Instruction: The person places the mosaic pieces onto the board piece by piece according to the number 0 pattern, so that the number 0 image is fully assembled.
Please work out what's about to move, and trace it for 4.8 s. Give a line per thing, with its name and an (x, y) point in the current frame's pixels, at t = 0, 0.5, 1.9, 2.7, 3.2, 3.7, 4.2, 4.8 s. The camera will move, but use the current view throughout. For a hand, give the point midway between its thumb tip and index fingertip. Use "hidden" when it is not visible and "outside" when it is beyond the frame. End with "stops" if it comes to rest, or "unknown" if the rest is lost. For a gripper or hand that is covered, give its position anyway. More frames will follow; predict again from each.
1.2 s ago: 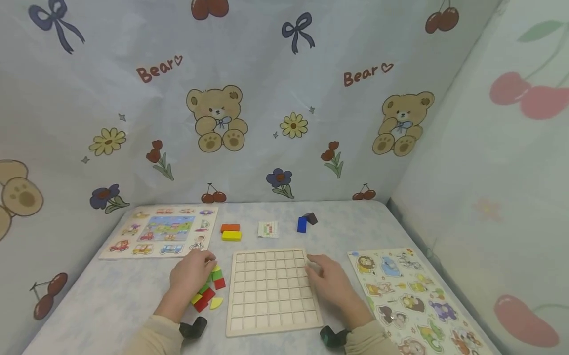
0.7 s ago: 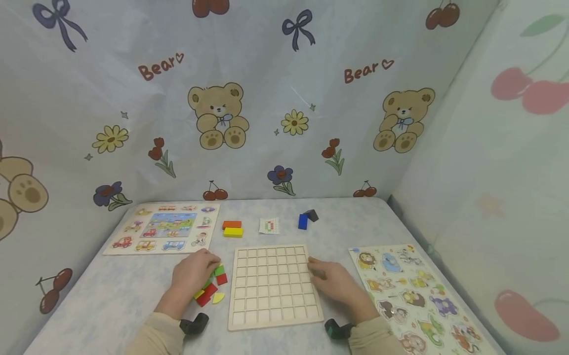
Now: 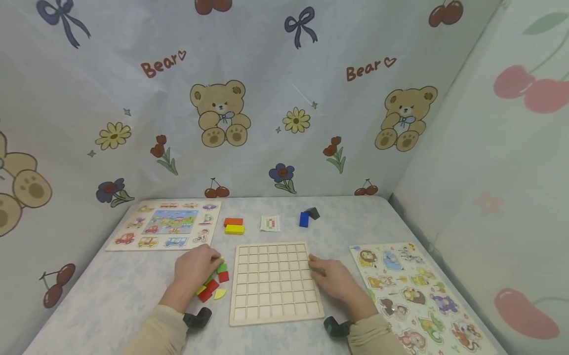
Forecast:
red square mosaic piece: (223, 277) (223, 277) (223, 277) (223, 277) (223, 277) (225, 276) (224, 276) (239, 265)
left hand: (223, 265) (222, 260) (264, 255) (269, 258) (251, 237) (228, 279) (228, 281) (243, 269)

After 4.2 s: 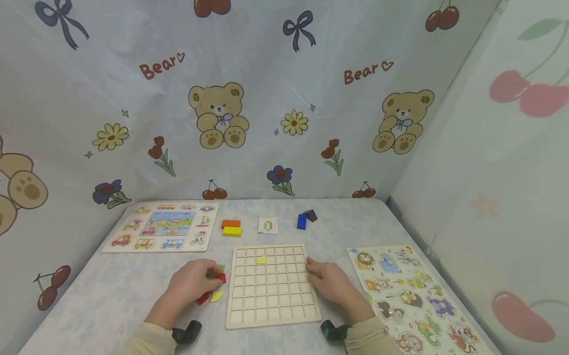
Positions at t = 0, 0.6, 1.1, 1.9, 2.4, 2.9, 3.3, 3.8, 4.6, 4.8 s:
red square mosaic piece: (221, 278) (237, 267) (270, 261) stops
yellow quarter-circle mosaic piece: (199, 264) (199, 264) (199, 264) (199, 264) (199, 264) (199, 264) (199, 264) (199, 264) (262, 254) (277, 254)
left hand: (224, 283) (241, 271) (273, 264) (274, 263) (248, 251) (198, 263) (201, 266) (199, 263) (266, 249) (279, 251)

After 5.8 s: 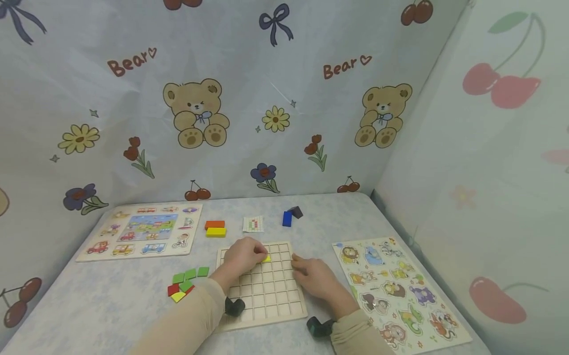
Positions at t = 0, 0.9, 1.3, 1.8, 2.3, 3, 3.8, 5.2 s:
green square mosaic piece: (203, 271) (203, 271) (204, 270) (207, 269) (243, 270) stops
green square mosaic piece: (190, 273) (190, 273) (190, 273) (190, 273) (190, 273) (190, 273) (190, 273) (244, 280)
left hand: (270, 257) (206, 270) (206, 274) (211, 272) (248, 274) (249, 276) (194, 267) (248, 282)

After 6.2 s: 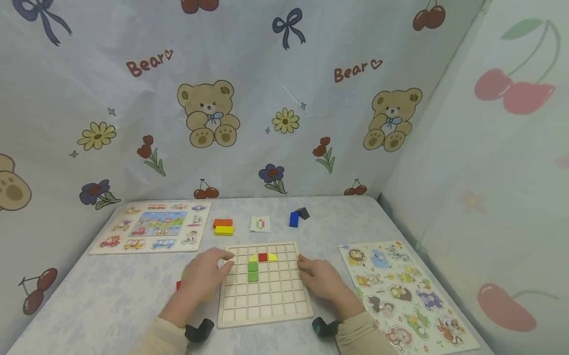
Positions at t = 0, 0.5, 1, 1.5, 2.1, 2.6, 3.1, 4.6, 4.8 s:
green square mosaic piece: (189, 273) (189, 272) (190, 268) (192, 265) (231, 272) (254, 291) (253, 287) stops
left hand: (236, 263) (191, 276) (194, 270) (195, 267) (233, 276) (256, 296) (252, 286) (219, 300) (219, 300)

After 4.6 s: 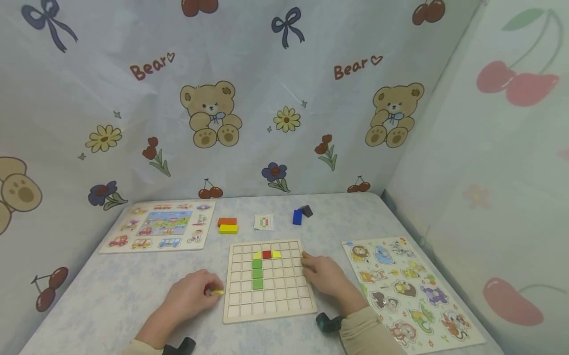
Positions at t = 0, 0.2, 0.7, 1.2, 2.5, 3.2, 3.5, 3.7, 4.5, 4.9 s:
yellow quarter-circle mosaic piece: (218, 292) (218, 292) (228, 291) (257, 298) (258, 294) stops
green square mosaic piece: (199, 278) (199, 278) (199, 278) (199, 278) (199, 278) (203, 274) (229, 277) (254, 291) (270, 293) (269, 294)
left hand: (224, 297) (223, 297) (235, 296) (262, 303) (199, 280) (204, 279) (231, 280) (256, 294) (273, 300) (254, 281)

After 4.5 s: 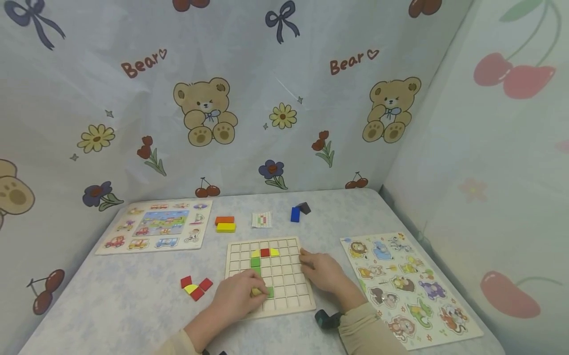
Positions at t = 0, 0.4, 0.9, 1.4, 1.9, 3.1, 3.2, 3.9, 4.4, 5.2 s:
red square mosaic piece: (206, 284) (206, 284) (206, 284) (209, 280) (257, 265) (275, 261) stops
red square mosaic piece: (186, 282) (186, 282) (186, 282) (186, 282) (186, 282) hidden hidden (188, 278) (188, 276) (265, 270)
left hand: (272, 299) (253, 280) (209, 281) (214, 284) (262, 270) (245, 258) (229, 258) (187, 285) (187, 283) (267, 274)

